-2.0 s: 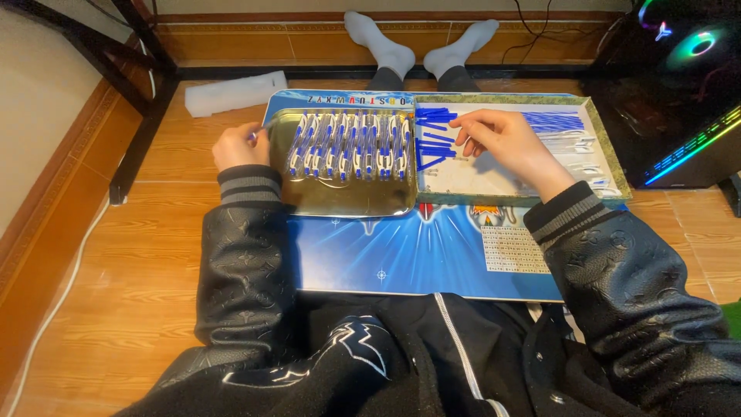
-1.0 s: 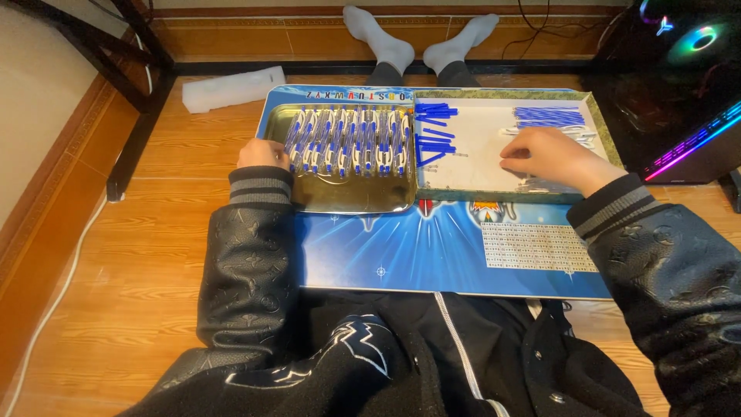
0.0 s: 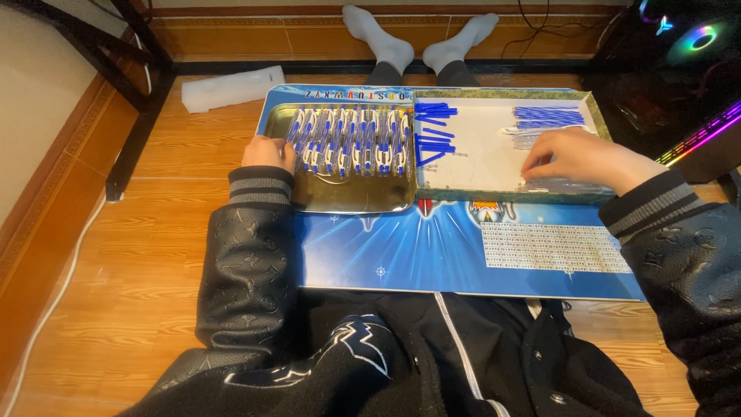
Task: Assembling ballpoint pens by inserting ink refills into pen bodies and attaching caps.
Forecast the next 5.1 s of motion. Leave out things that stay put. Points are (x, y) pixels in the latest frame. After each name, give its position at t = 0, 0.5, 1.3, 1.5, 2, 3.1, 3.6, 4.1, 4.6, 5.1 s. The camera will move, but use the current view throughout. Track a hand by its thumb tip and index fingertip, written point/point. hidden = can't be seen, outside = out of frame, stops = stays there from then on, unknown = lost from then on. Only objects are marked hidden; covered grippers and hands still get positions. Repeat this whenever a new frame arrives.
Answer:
clear pen barrel with white clip: (558, 182) (533, 136) (419, 108) (419, 108) (421, 109) (420, 112) (420, 113) (419, 131) stops
small metal spring: hidden hidden hidden hidden hidden hidden (433, 170) (448, 130) (437, 124) (434, 122)
left hand: (287, 148)/(284, 149) (345, 121)/(346, 110) (421, 116)/(418, 107) (422, 117)/(418, 109) (423, 118)/(420, 110) (422, 121)/(421, 111) (417, 118)/(432, 86) (432, 125)/(435, 116) stops
right hand: (530, 178)/(531, 174) (518, 147)/(512, 135) (436, 185)/(433, 172) (430, 191)/(429, 180) (436, 189)/(436, 185) (423, 186)/(435, 179) (427, 181)/(435, 175) (451, 133)/(445, 128) (448, 126)/(442, 122) (442, 124)/(440, 111)

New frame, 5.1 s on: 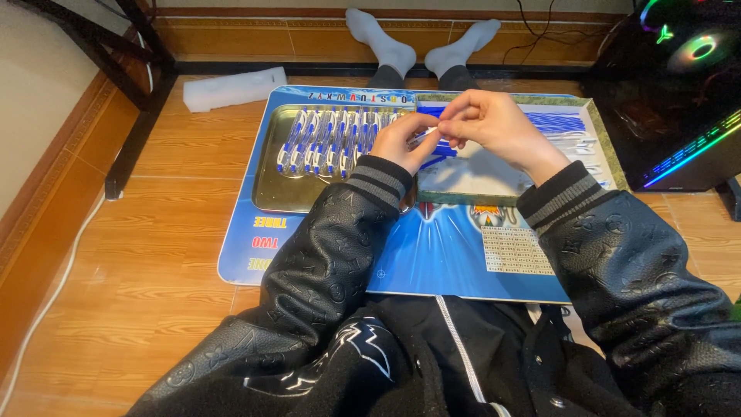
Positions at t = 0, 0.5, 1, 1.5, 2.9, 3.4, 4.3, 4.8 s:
clear pen barrel with white clip: (421, 136) (407, 126) (408, 127) (409, 126) (421, 136) (417, 129) (411, 131) (410, 130)
blue ink refill: hidden hidden hidden (549, 118) (474, 114) (436, 131) hidden hidden
left hand: (439, 130)/(440, 121) (422, 116)/(430, 111) (424, 119)/(428, 111) (425, 120)/(428, 111) (436, 136)/(434, 131) (431, 122)/(419, 96) (429, 127)/(427, 119) (428, 124)/(428, 116)
right hand: (446, 127)/(444, 115) (531, 115)/(530, 116) (559, 121)/(564, 122) (556, 115)/(560, 117) (474, 118)/(474, 115) (441, 146)/(441, 129) (456, 124)/(461, 121) (465, 112)/(460, 102)

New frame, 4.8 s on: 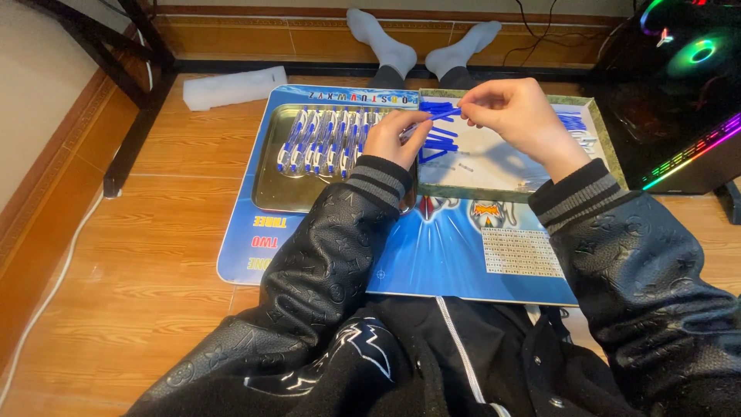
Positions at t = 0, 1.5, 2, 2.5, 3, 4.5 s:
clear pen barrel with white clip: (411, 130) (412, 131) (420, 132) (430, 139) (439, 136) (285, 124)
blue pen cap: (447, 112) (440, 117) (433, 124) hidden hidden hidden
left hand: (429, 124)/(429, 116) (435, 128)/(433, 118) (434, 129)/(428, 121) (439, 129)/(440, 127) (445, 140)/(442, 136) (294, 132)/(287, 136)
right hand: (466, 112)/(461, 102) (445, 119)/(445, 110) (441, 129)/(436, 120) (446, 141)/(442, 127) (460, 115)/(457, 97) (498, 155)/(496, 149)

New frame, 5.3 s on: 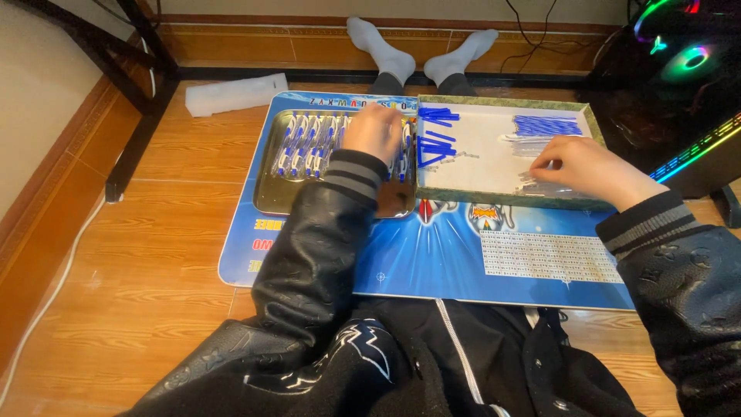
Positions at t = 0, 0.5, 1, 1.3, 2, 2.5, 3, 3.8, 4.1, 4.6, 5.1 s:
clear pen barrel with white clip: (556, 174) (476, 118) (386, 115) (382, 128) (420, 142) (420, 150) (425, 155) (415, 141) (407, 130) stops
small metal spring: hidden hidden hidden hidden hidden (464, 179) (453, 148) hidden hidden hidden hidden
left hand: (395, 123)/(397, 122) (444, 139)/(445, 121) (363, 88)/(384, 100) (362, 88)/(382, 88) (437, 140)/(442, 126) (437, 147)/(441, 142) (443, 152)/(444, 152) (437, 134)/(442, 128) (426, 124)/(430, 106) (426, 125)/(423, 109) (426, 125)/(426, 112)
right hand: (536, 176)/(539, 173) (518, 99)/(508, 95) (464, 190)/(458, 178) (459, 193)/(455, 188) (461, 189)/(464, 191) (470, 185)/(471, 186) (465, 153)/(460, 149) (484, 122)/(479, 118) (541, 124)/(551, 117) (557, 130)/(559, 123) (568, 130)/(569, 128)

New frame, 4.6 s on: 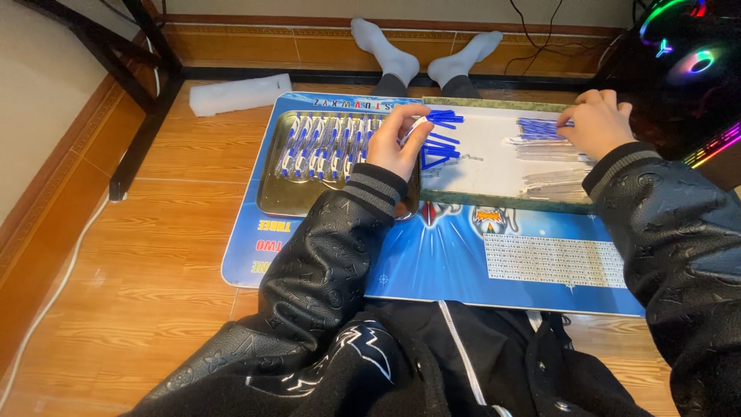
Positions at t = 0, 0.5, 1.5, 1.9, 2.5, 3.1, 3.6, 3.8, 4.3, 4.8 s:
clear pen barrel with white clip: (412, 130) (412, 130) (416, 142) (422, 146) (421, 143) (431, 149) (421, 140) stops
blue ink refill: hidden (552, 124) (532, 87) (469, 133) (474, 129) (452, 143) hidden hidden hidden hidden
left hand: (429, 127)/(426, 111) (430, 127)/(429, 114) (437, 139)/(435, 132) (444, 141)/(444, 138) (442, 143)/(438, 138) (448, 151)/(445, 137) (437, 137)/(436, 135) stops
right hand: (560, 133)/(562, 126) (571, 133)/(572, 132) (551, 116)/(553, 111) (495, 145)/(489, 136) (504, 126)/(508, 125) (472, 141)/(468, 135) (448, 136)/(448, 133) (442, 140)/(444, 140) (441, 144)/(446, 144) (443, 139)/(443, 132)

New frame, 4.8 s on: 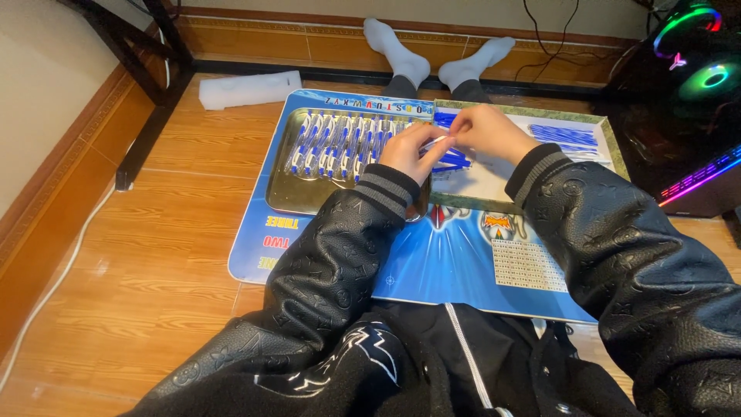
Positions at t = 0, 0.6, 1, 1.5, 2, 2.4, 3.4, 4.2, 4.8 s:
clear pen barrel with white clip: (432, 141) (424, 137) (426, 138) (420, 135) (431, 136) (439, 140) (444, 143) (269, 113) (291, 132)
blue pen cap: (449, 129) (472, 110) (468, 118) (455, 116) (450, 126) hidden hidden hidden hidden
left hand: (450, 140)/(448, 138) (443, 136)/(442, 128) (447, 136)/(446, 127) (444, 132)/(443, 125) (448, 133)/(441, 123) (448, 134)/(441, 125) (453, 151)/(453, 142) (267, 125)/(266, 117) (288, 140)/(285, 137)
right hand: (455, 142)/(455, 134) (462, 121)/(457, 112) (461, 131)/(455, 124) (469, 114)/(464, 108) (459, 132)/(449, 125) (460, 150)/(451, 138) (466, 124)/(471, 87) (487, 128)/(490, 98) (475, 135)/(471, 109)

